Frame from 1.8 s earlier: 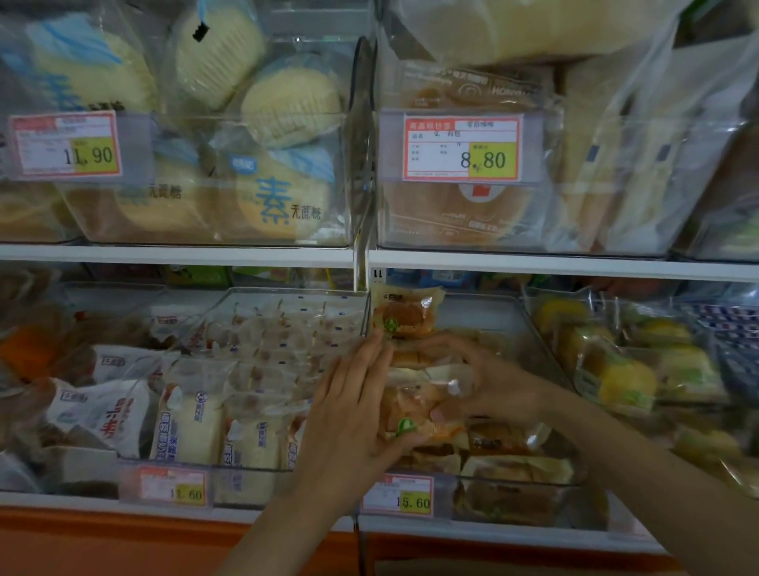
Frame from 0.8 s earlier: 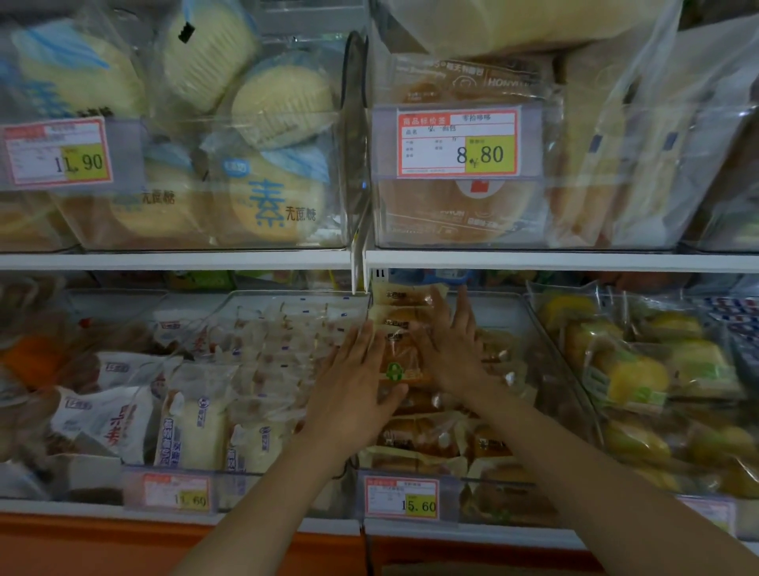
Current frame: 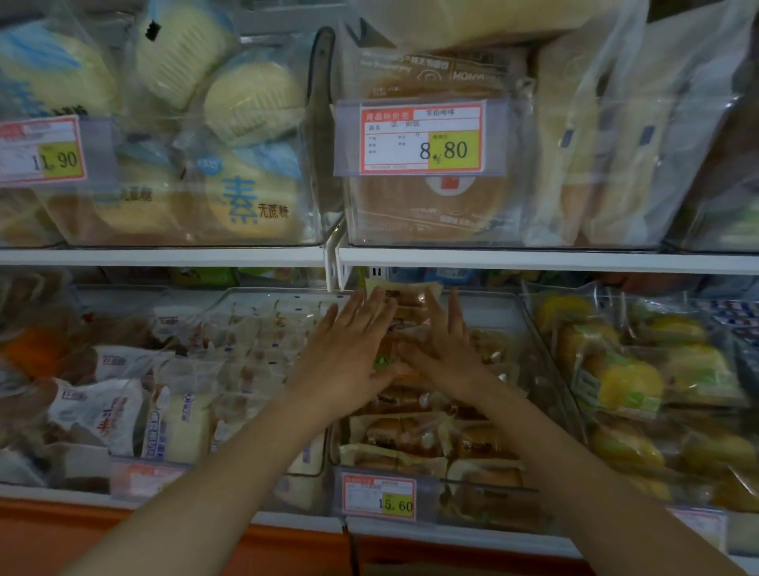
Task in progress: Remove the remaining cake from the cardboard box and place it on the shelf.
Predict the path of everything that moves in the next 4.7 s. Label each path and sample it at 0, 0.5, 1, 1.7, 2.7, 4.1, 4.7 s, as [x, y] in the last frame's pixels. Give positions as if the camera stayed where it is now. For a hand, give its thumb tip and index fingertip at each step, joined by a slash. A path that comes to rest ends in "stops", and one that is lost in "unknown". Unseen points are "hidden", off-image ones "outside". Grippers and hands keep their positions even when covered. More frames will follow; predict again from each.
wrapped orange-brown cake with green sticker: [397, 349] [397, 351] [413, 360] stops
white cake packet with blue lettering: [179, 416] [179, 416] [169, 416] [154, 417] [93, 439] [137, 420] [171, 426]
left hand: [404, 361]/[392, 293] [414, 378]/[387, 293] [228, 381]/[231, 347] [162, 405]/[183, 360] [95, 427]/[115, 409] [139, 429]/[175, 371] [178, 418]/[185, 378]
right hand: [396, 344]/[425, 289] [392, 320]/[417, 287] [290, 368]/[283, 326] [191, 399]/[206, 371] [214, 383]/[221, 379] [230, 358]/[244, 361] [186, 359]/[190, 348]

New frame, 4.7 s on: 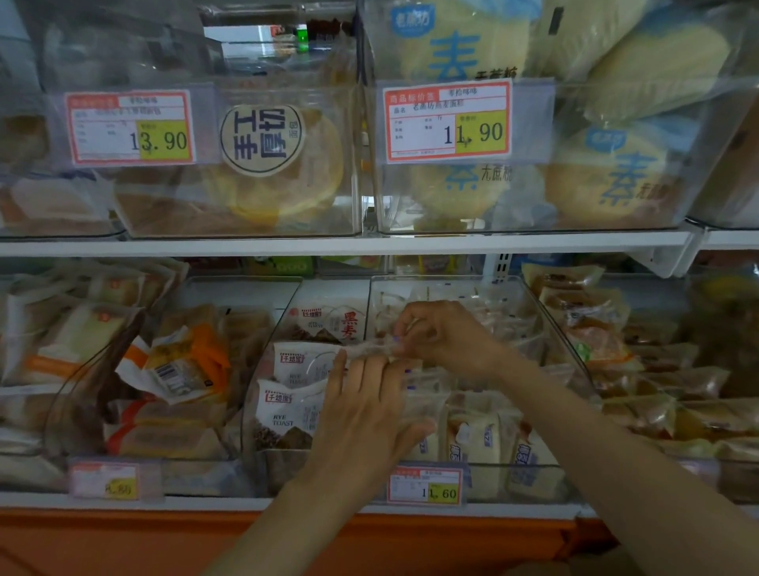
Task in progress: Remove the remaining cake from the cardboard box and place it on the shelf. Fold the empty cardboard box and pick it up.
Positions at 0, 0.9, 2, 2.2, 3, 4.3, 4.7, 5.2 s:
left hand: [433, 416]/[398, 374] [453, 400]/[409, 328] [473, 383]/[468, 336] [464, 392]/[470, 346] [487, 386]/[459, 334] outside outside outside
right hand: [397, 354]/[401, 342] [410, 338]/[411, 336] [482, 403]/[483, 385] [484, 397]/[475, 382] [486, 353]/[497, 321] outside outside unknown

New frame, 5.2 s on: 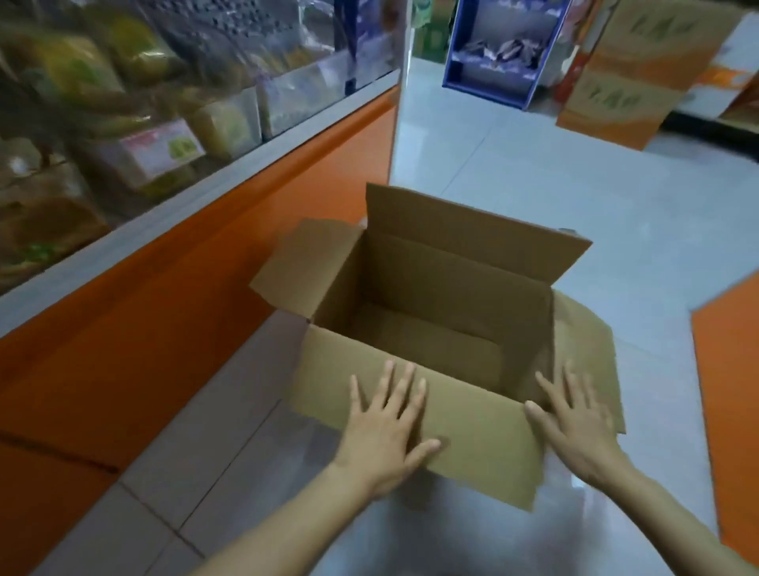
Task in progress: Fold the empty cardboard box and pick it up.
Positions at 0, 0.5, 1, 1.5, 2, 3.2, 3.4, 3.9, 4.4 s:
open cardboard box: [441, 333] [475, 286] [464, 279] [483, 235] [541, 226] outside outside outside outside
left hand: [438, 436]/[425, 375] [444, 343]/[404, 300] [412, 321]/[334, 309] [401, 296]/[339, 267] [405, 306]/[386, 319] outside outside outside outside
right hand: [526, 405]/[537, 370] [506, 333]/[504, 303] [539, 232]/[553, 226] [582, 256]/[600, 267] [632, 317]/[652, 346] outside outside outside outside

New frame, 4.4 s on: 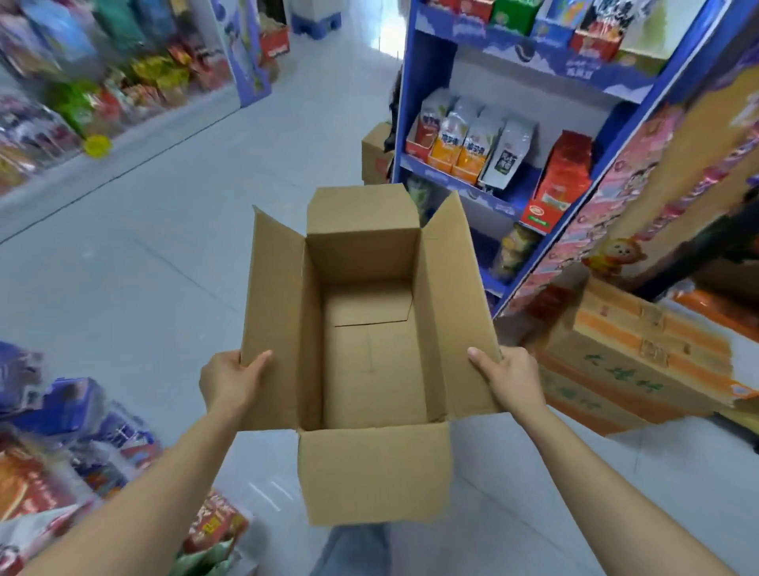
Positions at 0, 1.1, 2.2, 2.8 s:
open cardboard box: [372, 344] [264, 101] [387, 50] [411, 59]
left hand: [269, 349]/[260, 362] [203, 101]/[200, 108] [357, 38]/[352, 42] [381, 51]/[376, 52]
right hand: [470, 350]/[483, 376] [319, 100]/[331, 119] [419, 69]/[417, 80] [441, 76]/[438, 79]

